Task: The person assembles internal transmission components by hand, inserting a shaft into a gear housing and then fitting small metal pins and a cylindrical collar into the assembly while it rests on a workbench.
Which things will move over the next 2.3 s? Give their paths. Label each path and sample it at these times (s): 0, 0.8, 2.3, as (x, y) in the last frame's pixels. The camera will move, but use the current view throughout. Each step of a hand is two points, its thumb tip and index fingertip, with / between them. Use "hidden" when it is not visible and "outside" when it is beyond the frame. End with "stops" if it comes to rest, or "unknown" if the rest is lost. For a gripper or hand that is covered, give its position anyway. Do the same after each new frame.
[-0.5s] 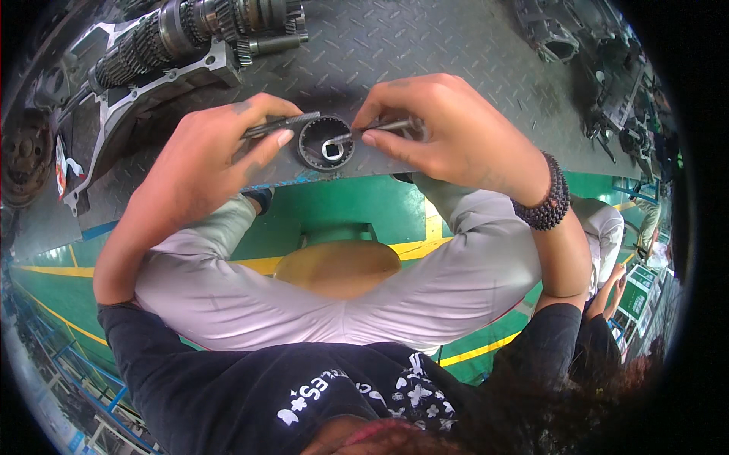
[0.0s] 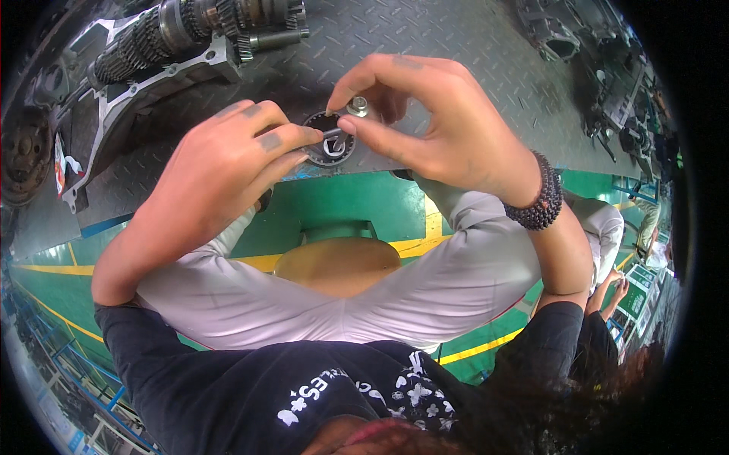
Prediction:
long steel bolt: (286, 127) (297, 141) (291, 122)
small metal collar with pin: (334, 142) (335, 136) (327, 123)
left hand: (294, 159)/(313, 132) (310, 147)/(309, 124) (302, 131)/(301, 102)
right hand: (355, 127)/(351, 107) (354, 121)/(349, 107) (345, 97)/(341, 86)

